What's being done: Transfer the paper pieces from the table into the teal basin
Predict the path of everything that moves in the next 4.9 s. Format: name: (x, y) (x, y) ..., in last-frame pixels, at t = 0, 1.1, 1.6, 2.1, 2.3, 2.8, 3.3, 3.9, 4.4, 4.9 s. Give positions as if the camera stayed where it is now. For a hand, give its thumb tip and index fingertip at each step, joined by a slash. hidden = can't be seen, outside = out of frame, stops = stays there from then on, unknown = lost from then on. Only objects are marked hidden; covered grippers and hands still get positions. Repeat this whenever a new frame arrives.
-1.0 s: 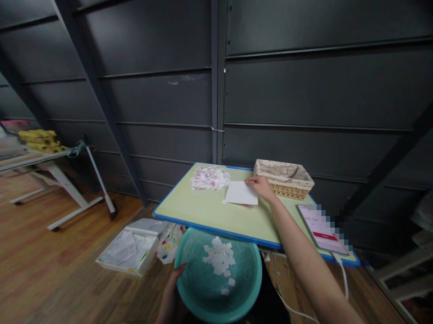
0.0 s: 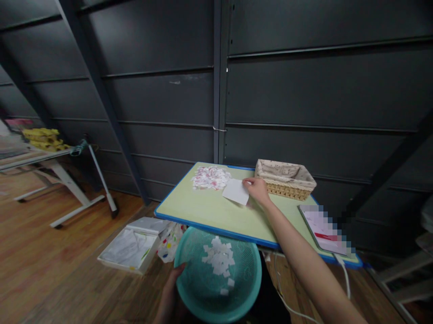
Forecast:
white plastic scraper card: (236, 192) (238, 188) (251, 194) (259, 204) (249, 198) (240, 180) (241, 182) (231, 184) stops
teal plastic basin: (218, 273) (219, 272) (219, 271) (220, 272) (221, 273) (221, 274) (223, 277) (226, 279) stops
right hand: (246, 183)/(241, 184) (249, 188)/(244, 188) (269, 191)/(261, 190) (274, 198)/(267, 198) (264, 193)/(258, 193) (248, 173)/(246, 173) (247, 180)/(244, 180) (237, 181)/(234, 180) (236, 180)/(232, 179) (234, 180)/(231, 179)

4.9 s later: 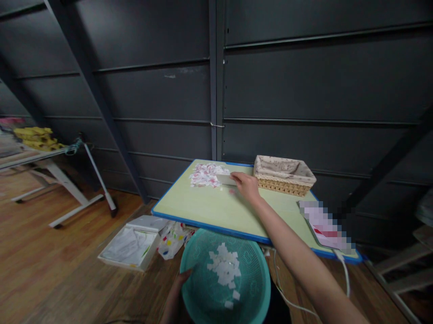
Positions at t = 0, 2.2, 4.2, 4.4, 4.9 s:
white plastic scraper card: (227, 180) (224, 185) (225, 191) (232, 189) (226, 192)
teal plastic basin: (225, 276) (226, 276) (224, 275) (220, 273) (215, 271)
small white paper scrap: (221, 189) (212, 194) (215, 204) stops
left hand: (192, 268)/(198, 269) (194, 269)/(200, 268) (191, 269)/(198, 266) (189, 268)/(191, 267) (185, 263)/(190, 257)

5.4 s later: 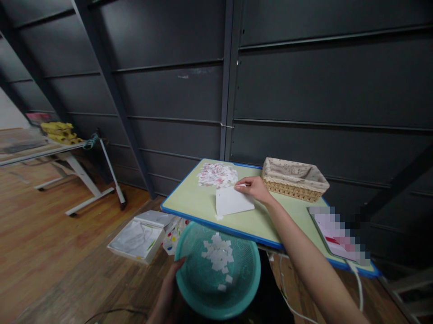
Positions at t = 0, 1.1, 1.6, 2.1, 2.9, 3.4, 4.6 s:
white plastic scraper card: (233, 201) (237, 184) (234, 185) (234, 185) (237, 184) (237, 185) (238, 190)
right hand: (235, 188)/(235, 188) (245, 176)/(242, 176) (239, 177)/(237, 177) (240, 179)/(236, 179) (243, 180)/(239, 180) stops

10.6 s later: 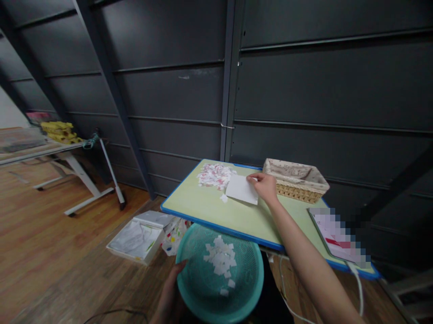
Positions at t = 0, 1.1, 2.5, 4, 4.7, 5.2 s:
white plastic scraper card: (242, 189) (243, 192) (245, 194) (250, 196) (247, 204) (242, 202)
small clump of white paper scraps: (224, 198) (224, 200) (227, 204) (232, 212) (226, 216) (225, 219)
left hand: (189, 261)/(195, 255) (188, 261)/(194, 255) (189, 261)/(195, 255) (189, 261)/(194, 253) (188, 258)/(190, 246) (189, 259)/(193, 253)
right hand: (249, 178)/(246, 179) (250, 180)/(247, 181) (252, 181)/(249, 182) (253, 183)/(251, 185) (247, 189)/(246, 189) (244, 189)/(243, 189)

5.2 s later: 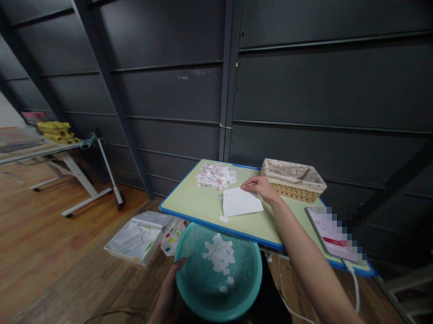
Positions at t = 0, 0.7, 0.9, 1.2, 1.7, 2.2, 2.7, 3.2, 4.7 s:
white plastic scraper card: (242, 202) (242, 188) (244, 190) (243, 192) stops
right hand: (243, 189)/(242, 189) (249, 178)/(249, 179) (251, 179)/(250, 180) (251, 181)/(249, 182) (251, 183)/(249, 183) (250, 183)/(249, 184) stops

